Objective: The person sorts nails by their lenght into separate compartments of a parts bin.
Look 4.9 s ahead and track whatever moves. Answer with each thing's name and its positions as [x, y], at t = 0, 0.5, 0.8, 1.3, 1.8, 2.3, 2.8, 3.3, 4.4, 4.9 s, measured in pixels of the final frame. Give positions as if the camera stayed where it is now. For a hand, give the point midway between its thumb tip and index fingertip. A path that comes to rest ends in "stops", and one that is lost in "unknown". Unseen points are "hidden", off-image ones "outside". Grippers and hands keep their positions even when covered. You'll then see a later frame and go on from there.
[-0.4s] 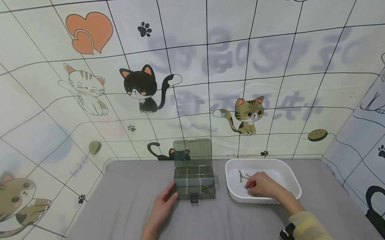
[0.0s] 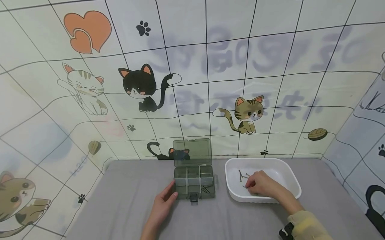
long metal nail: [245, 187] [244, 183] [243, 181] [240, 178] [234, 175] [224, 175] [217, 175] [209, 175] [206, 177] hidden
right hand: [251, 191] [249, 187] [246, 184] [243, 181] [238, 177] [228, 178] [221, 177] [213, 178] [208, 179] [222, 178]

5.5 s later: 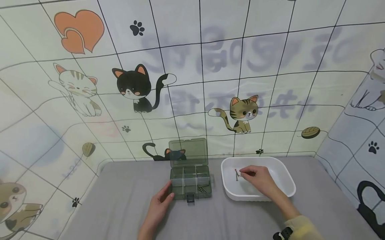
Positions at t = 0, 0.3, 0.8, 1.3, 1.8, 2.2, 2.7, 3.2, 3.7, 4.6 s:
long metal nail: [252, 179] [252, 179] [253, 179] [252, 177] [251, 177] [250, 176] [246, 174] [239, 173] [227, 171] [202, 177]
right hand: [243, 174] [252, 176] [256, 178] [255, 180] [256, 180] [256, 178] [251, 177] [243, 176] [232, 174] [207, 178]

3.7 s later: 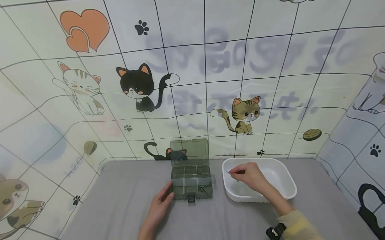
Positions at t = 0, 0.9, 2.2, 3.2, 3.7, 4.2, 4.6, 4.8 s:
long metal nail: [229, 172] [204, 177] [193, 177] hidden hidden hidden hidden hidden
right hand: [233, 175] [208, 178] [196, 179] [229, 169] [244, 169] [249, 171] [248, 178] [248, 178]

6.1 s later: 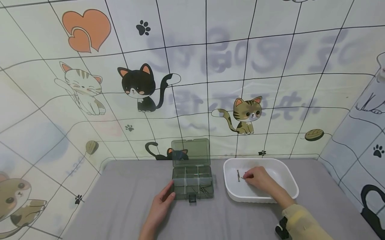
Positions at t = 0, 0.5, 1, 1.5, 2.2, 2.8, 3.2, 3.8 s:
metal nail: [244, 178] [244, 175] [244, 173] [240, 172] [230, 172] [223, 176] [215, 177] [202, 180]
right hand: [247, 180] [248, 177] [248, 177] [244, 175] [234, 175] [226, 179] [219, 179] [205, 182]

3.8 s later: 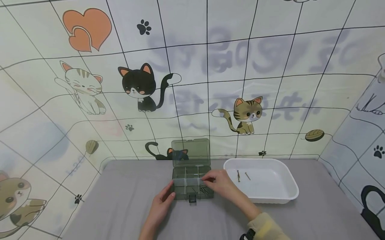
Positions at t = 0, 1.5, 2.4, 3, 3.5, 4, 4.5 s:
right hand: [205, 182] [206, 178] [239, 170] [247, 171] [250, 174] stops

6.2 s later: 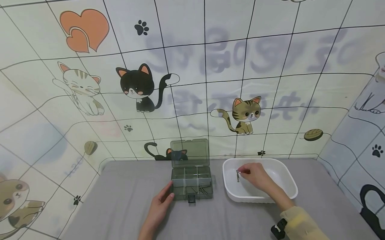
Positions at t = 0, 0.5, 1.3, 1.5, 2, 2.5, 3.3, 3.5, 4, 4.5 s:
short metal nail: [239, 171] [234, 171] [215, 177] [208, 178] [192, 180] [189, 178] hidden hidden hidden hidden
right hand: [242, 174] [237, 174] [218, 179] [211, 180] [195, 182] [191, 180] [210, 174] [220, 172] [235, 171] [239, 171]

